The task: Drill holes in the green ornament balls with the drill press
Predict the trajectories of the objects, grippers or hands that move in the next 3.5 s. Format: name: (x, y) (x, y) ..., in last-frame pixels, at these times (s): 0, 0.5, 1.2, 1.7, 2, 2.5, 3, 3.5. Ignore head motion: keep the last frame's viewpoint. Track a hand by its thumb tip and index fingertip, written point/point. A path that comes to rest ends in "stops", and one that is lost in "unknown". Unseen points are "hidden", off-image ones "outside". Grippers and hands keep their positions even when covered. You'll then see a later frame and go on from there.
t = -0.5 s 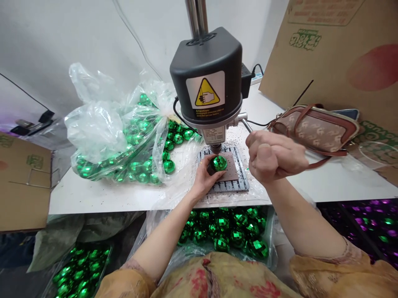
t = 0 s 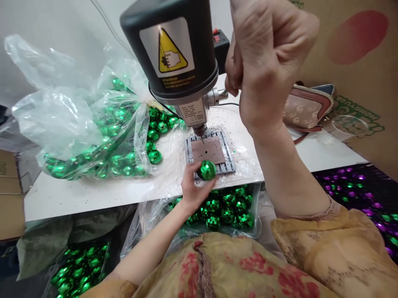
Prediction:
green faceted ornament ball: (155, 156) (155, 156) (156, 146) (194, 146) (199, 144) (204, 148) stops
metal drill press feed lever: (226, 93) (227, 91) (212, 86) (219, 86) (220, 82) (219, 79) (221, 86) (223, 95)
left hand: (218, 177)/(205, 163) (242, 231)/(241, 206) (163, 147)/(160, 138) (196, 147)/(190, 138) (204, 149)/(196, 137) (209, 154)/(201, 141) (212, 152)/(202, 142) (212, 153)/(202, 142)

